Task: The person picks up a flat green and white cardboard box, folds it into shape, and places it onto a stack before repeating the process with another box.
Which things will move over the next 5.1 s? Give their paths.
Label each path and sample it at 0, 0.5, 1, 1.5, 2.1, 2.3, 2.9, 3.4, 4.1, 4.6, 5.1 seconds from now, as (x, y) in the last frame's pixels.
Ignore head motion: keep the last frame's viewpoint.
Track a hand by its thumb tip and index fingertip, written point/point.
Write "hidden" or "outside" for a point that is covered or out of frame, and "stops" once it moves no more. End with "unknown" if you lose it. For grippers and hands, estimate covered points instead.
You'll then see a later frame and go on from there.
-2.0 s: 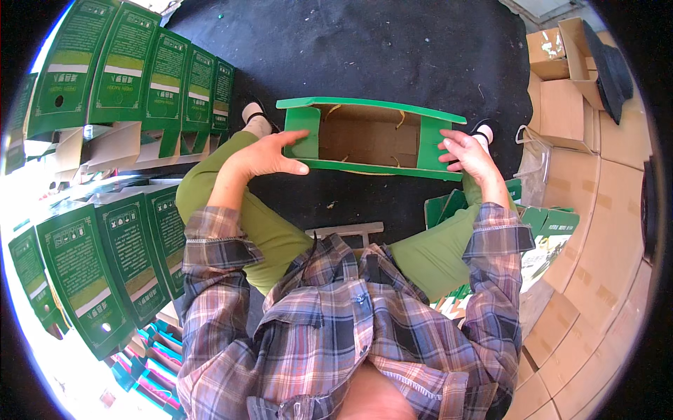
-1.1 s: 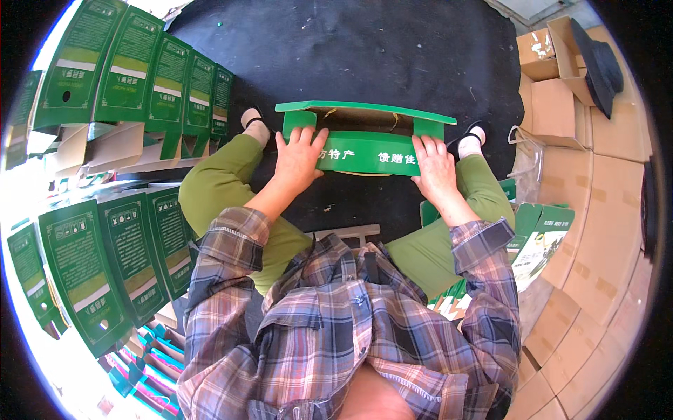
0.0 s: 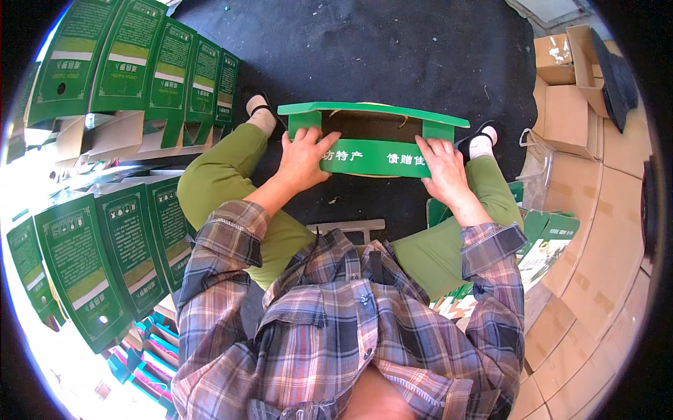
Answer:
green and white cardboard gift box: (371, 142) (373, 133) (378, 140) (317, 0) hidden (34, 263) (40, 255) hidden hidden hidden hidden
green and white cardboard gift box: (540, 250) (540, 250) (540, 250) (540, 250) (540, 250) (540, 250) (540, 250) (540, 250) (540, 250) (523, 263) (538, 279)
left hand: (326, 166)/(338, 130) (337, 165)/(346, 120) (353, 154)/(336, 121) (175, 124)/(195, 63) unknown
right hand: (429, 171)/(421, 135) (430, 165)/(422, 124) (455, 127)/(468, 98) (491, 109)/(496, 97) (469, 103)/(469, 86) (461, 103)/(462, 85) (458, 106)/(459, 88) (456, 119)/(460, 101) (504, 251)/(502, 242) (491, 266)/(484, 255) (526, 289)/(526, 281)

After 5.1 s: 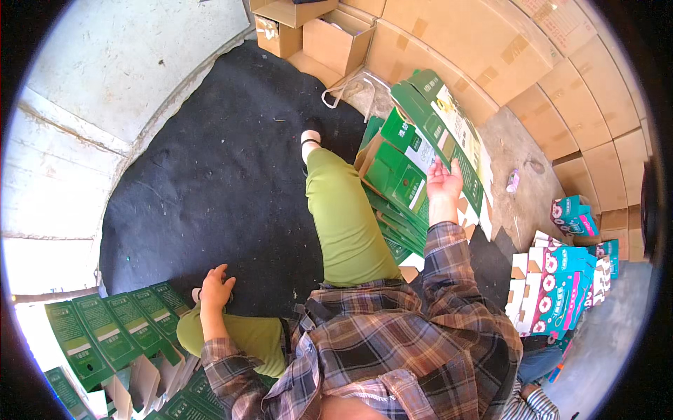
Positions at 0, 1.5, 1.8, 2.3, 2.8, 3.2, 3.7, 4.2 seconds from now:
green and white cardboard gift box: (447, 142) (167, 236) (158, 240) (176, 244) (173, 246) (159, 261) (167, 261) (163, 259)
left hand: (232, 278)/(224, 263) (136, 295)/(133, 292) (158, 287)/(150, 281) (173, 286)/(163, 278) (173, 290)/(169, 287) (175, 291)/(166, 282) (187, 277)/(167, 263) (189, 274)/(174, 247)
right hand: (457, 157)/(449, 155) (268, 199)/(259, 192) (252, 143)/(259, 112) (251, 151)/(278, 102) (269, 135)/(281, 102) (248, 154)/(238, 128) (245, 158)/(231, 131) (236, 191)/(222, 177)

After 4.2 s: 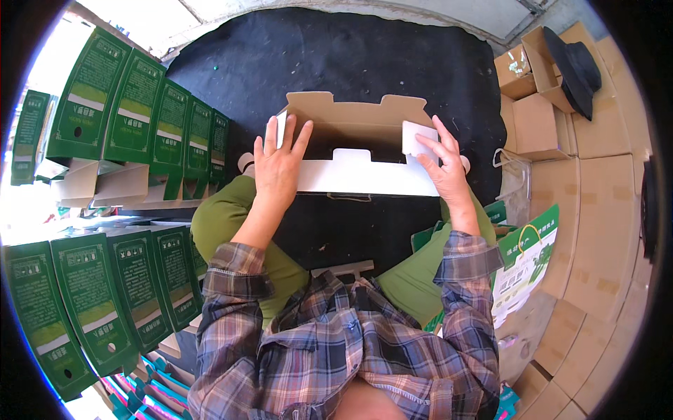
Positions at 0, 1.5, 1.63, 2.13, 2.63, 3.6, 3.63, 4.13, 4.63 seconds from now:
green and white cardboard gift box: (360, 152) (352, 170) (351, 171) (351, 205) (354, 167) (350, 162) stops
left hand: (288, 154)/(309, 120) (305, 161)/(289, 127) (304, 160)/(288, 128) (273, 160)/(278, 170) (262, 156)/(272, 165) (310, 155)/(309, 136) (316, 156)/(316, 131) (325, 183)/(325, 122) (324, 186)/(326, 122)
right hand: (418, 153)/(422, 130) (402, 163)/(417, 132) (403, 159)/(416, 136) (427, 164)/(415, 181) (439, 153)/(430, 157) (441, 145)/(440, 144) (441, 145)/(440, 143) (429, 160)/(434, 148) (418, 166)/(423, 138)

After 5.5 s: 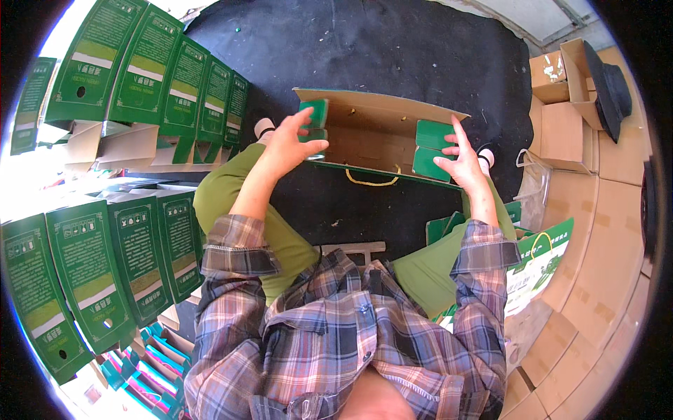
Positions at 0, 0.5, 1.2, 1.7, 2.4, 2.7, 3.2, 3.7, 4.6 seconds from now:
green and white cardboard gift box: (374, 141) (379, 141) (376, 138) (386, 142) (388, 134) (384, 135) (386, 148) (388, 85) hidden
left hand: (324, 141)/(309, 105) (325, 148)/(314, 113) (319, 160)/(331, 123) (324, 159)/(337, 131) (333, 147)/(344, 125) (329, 153)/(342, 130) (355, 166)/(342, 140) (318, 106)/(320, 96) unknown
right hand: (436, 159)/(453, 115) (451, 136)/(456, 120) (427, 176)/(426, 138) (431, 178)/(430, 145) (431, 178)/(432, 138) (430, 177)/(428, 138) (455, 151)/(461, 121) (501, 135)/(504, 124) (470, 135)/(471, 124)

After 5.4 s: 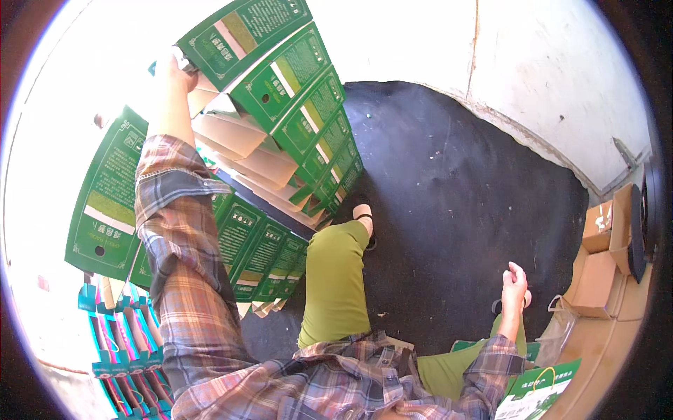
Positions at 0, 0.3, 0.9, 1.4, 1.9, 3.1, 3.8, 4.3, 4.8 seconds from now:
green and white cardboard gift box: (534, 395) (534, 395) (534, 395) (534, 395) (528, 396) (588, 308) (469, 223) (475, 241) (474, 255)
left hand: (144, 52)/(158, 52) (193, 30)/(178, 23) (404, 265)/(421, 246) (405, 260)/(419, 241) (402, 260)/(416, 242) (415, 218)/(422, 201) (361, 151)/(362, 145) (391, 178)/(396, 177) (404, 219)/(407, 209)
right hand: (500, 264)/(504, 253) (499, 267)/(505, 257) (540, 295)/(543, 287) (477, 399)/(469, 397) (458, 415)/(451, 408) (558, 342)/(565, 332) (538, 284)/(538, 272) (529, 276)/(539, 264) (526, 269)/(536, 264)

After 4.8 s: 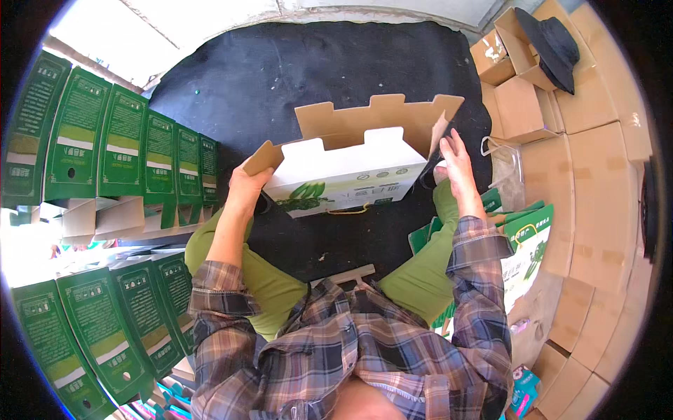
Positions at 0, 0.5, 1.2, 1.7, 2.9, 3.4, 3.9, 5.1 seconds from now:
green and white cardboard gift box: (352, 163) (351, 163) (315, 146) (326, 158) (319, 156) (318, 154) (319, 156) (335, 160)
left hand: (271, 167)/(270, 155) (279, 175)/(278, 162) (217, 158)/(203, 139) (267, 147)/(260, 119) (241, 175)/(225, 136) (284, 172)/(270, 141) (298, 192)/(293, 160) (263, 187)/(258, 168)
right hand: (441, 139)/(452, 128) (433, 138)/(458, 120) (437, 152)/(432, 142) (440, 164)/(435, 152) (404, 159)/(402, 143) (394, 163)/(396, 134) (392, 178)/(387, 153) (431, 141)/(417, 148)

